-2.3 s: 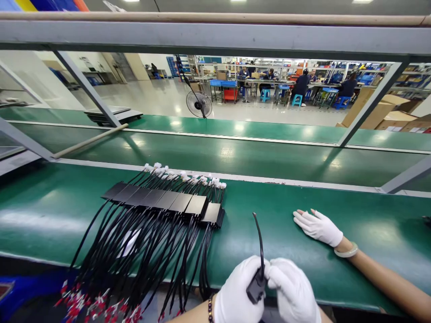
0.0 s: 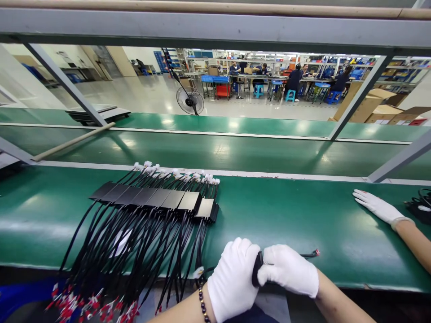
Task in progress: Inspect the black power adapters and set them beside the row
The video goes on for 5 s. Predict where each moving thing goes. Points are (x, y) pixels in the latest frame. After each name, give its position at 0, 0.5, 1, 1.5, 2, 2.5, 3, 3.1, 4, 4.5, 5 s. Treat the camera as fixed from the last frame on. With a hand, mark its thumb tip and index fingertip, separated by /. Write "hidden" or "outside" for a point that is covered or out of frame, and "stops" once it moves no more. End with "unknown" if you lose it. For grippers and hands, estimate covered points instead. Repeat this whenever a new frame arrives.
black power adapter with cables: (257, 268) (257, 261) (257, 265) (262, 270) (262, 275) (263, 276) (264, 277) (264, 277) (265, 270) (264, 267) (263, 267)
left hand: (255, 268)/(256, 262) (254, 263)/(259, 255) (249, 266)/(256, 260) (250, 272)/(260, 263) (257, 275)/(261, 268) (261, 275)/(262, 270) (261, 277)/(262, 271) (261, 276)/(262, 271) (271, 260)/(271, 262) (268, 255)/(267, 259) (265, 255)/(268, 257)
right hand: (259, 268)/(269, 280) (261, 269)/(271, 273) (295, 241)/(278, 241) (282, 269)/(276, 279) (285, 277)/(277, 289) (284, 277)/(279, 289) (281, 278)/(280, 288) (283, 277)/(280, 287) (272, 242)/(271, 252) (271, 241)/(267, 251) (268, 240)/(266, 251)

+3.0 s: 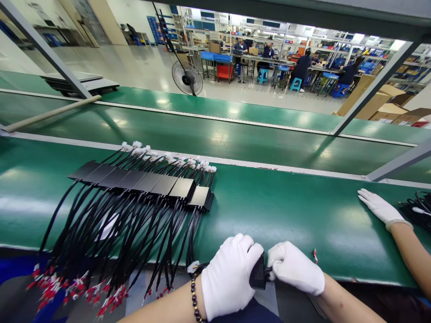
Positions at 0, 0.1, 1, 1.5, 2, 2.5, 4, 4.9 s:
black power adapter with cables: (257, 271) (257, 271) (260, 266) (259, 262) (258, 262) (260, 265) (258, 271) (251, 262)
left hand: (255, 271)/(256, 265) (255, 270)/(256, 265) (267, 256)/(267, 257) (264, 251)/(262, 255) (261, 250)/(264, 252) (262, 255)/(262, 255) (260, 264)/(259, 263) (256, 244)/(254, 252)
right hand: (275, 272)/(273, 282) (277, 272)/(273, 282) (269, 237)/(267, 248) (268, 236)/(263, 245) (265, 235)/(262, 245) (263, 236)/(261, 248) (262, 242)/(259, 254) (263, 237)/(257, 243)

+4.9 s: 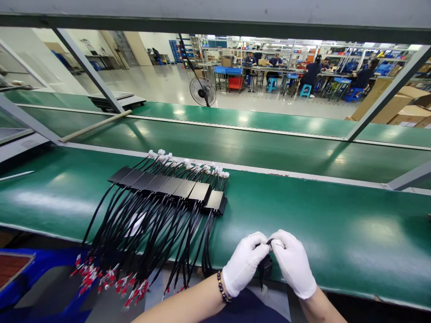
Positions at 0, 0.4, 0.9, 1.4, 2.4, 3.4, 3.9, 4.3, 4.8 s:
black power adapter with cables: (265, 266) (265, 266) (265, 266) (264, 267) (271, 257) (282, 234) (269, 220) (273, 224) (271, 228)
left hand: (269, 248)/(267, 256) (270, 248)/(268, 257) (268, 251)/(267, 257) (267, 254)/(268, 258) (271, 271)/(271, 258) (264, 237)/(280, 231) (255, 222)/(272, 217) (259, 226)/(273, 224) (258, 227)/(274, 225)
right hand: (276, 243)/(270, 248) (276, 243)/(271, 249) (277, 244)/(271, 251) (276, 244)/(271, 252) (292, 222)/(292, 235) (350, 248)/(342, 266) unknown

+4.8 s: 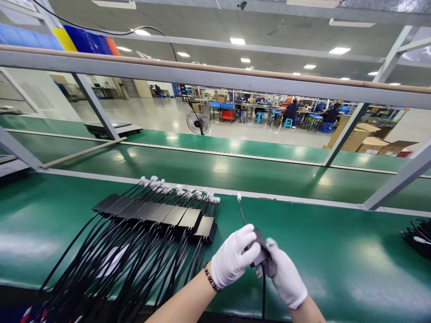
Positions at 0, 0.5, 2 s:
black power adapter with cables: (259, 250) (253, 247) (201, 221)
left hand: (247, 251)/(261, 247) (251, 247)/(255, 241) (181, 272)/(180, 283)
right hand: (273, 241)/(256, 252) (256, 250)/(252, 238) (202, 204)/(209, 214)

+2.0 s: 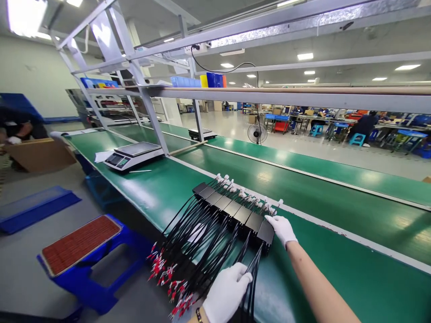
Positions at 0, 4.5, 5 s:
stack of black power adapters: (265, 240) (246, 255) (344, 273)
left hand: (250, 274)/(248, 284) (234, 246)/(244, 238) (353, 268)/(349, 267)
right hand: (268, 214)/(272, 226) (323, 308)/(316, 280) (346, 292)/(354, 275)

